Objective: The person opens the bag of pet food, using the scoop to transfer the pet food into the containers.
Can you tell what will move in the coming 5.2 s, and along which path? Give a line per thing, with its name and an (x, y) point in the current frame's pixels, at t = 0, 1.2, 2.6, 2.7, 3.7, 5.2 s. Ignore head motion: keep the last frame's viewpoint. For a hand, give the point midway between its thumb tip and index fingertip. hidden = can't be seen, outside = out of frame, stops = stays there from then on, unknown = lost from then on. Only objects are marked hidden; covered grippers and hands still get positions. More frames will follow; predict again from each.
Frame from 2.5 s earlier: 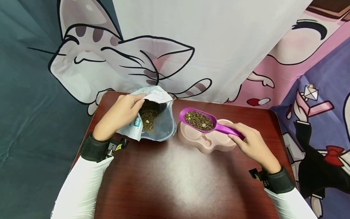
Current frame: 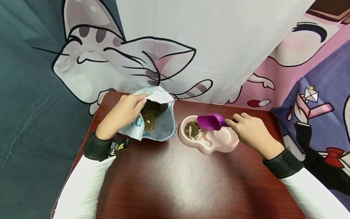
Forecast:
purple plastic scoop: (214, 122) (207, 122) (170, 125) (170, 125) (159, 124) (155, 124)
right hand: (226, 123) (226, 127) (181, 131) (178, 129) (163, 126) (155, 125)

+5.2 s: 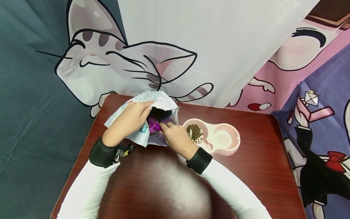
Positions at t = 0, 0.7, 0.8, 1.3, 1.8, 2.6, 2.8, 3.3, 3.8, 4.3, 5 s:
purple plastic scoop: (156, 127) (156, 126) (156, 125) (158, 121) (166, 122) (166, 127) (167, 128) (171, 129) (202, 125) (228, 131) (243, 138)
left hand: (148, 104) (149, 105) (148, 105) (148, 104) (146, 101) (144, 100) (146, 100) (144, 99) (144, 98) unknown
right hand: (156, 128) (156, 128) (156, 127) (164, 126) (177, 131) (180, 137) (180, 136) (187, 138) (219, 138) (244, 144) (259, 146)

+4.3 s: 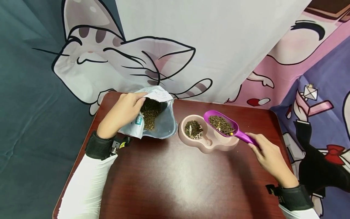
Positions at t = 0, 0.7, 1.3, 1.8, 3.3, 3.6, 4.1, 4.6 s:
purple plastic scoop: (227, 127) (242, 133) (240, 134) (242, 133) (257, 124) (256, 128) (252, 135) (249, 136)
right hand: (243, 140) (258, 141) (255, 139) (255, 137) (265, 134) (260, 139) (254, 146) (247, 149)

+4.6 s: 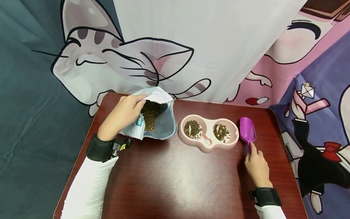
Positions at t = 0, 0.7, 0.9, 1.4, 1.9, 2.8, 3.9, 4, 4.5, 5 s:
teal and white pet food bag: (149, 113) (149, 113) (149, 113) (149, 113) (149, 114) (147, 115) (146, 110) (149, 109) (168, 112) (172, 118)
purple plastic scoop: (248, 134) (249, 136) (249, 137) (248, 135) (259, 135) stops
pink double pet bowl: (208, 133) (208, 133) (208, 133) (208, 133) (208, 133) (208, 133) (208, 133) (208, 133) (208, 133) (215, 141)
left hand: (142, 98) (142, 98) (142, 98) (143, 98) (144, 99) (142, 103) (141, 123) (143, 122) (150, 114) (145, 110)
right hand: (246, 148) (240, 150) (239, 150) (234, 145) (215, 134) (172, 105) (171, 95) (175, 94) (194, 92) (207, 102)

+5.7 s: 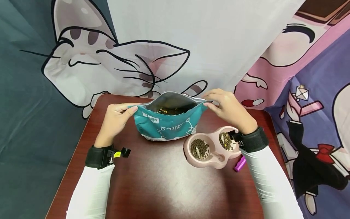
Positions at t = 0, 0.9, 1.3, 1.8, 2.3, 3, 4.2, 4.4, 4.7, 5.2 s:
right hand: (200, 103) (196, 104) (191, 103) (190, 104) (188, 105) (186, 106) (181, 106) (180, 106) (177, 107) (176, 107)

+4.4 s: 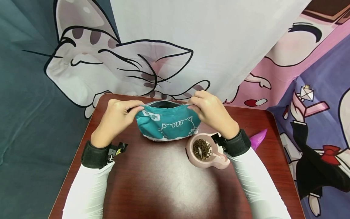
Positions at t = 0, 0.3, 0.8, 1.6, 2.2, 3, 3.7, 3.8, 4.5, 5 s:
left hand: (140, 107) (141, 107) (140, 107) (140, 107) (140, 107) (140, 107) (149, 109) stops
right hand: (184, 106) (180, 107) (179, 107) (169, 108) (164, 109) (159, 107) (156, 109) (156, 109) (155, 109) (161, 109)

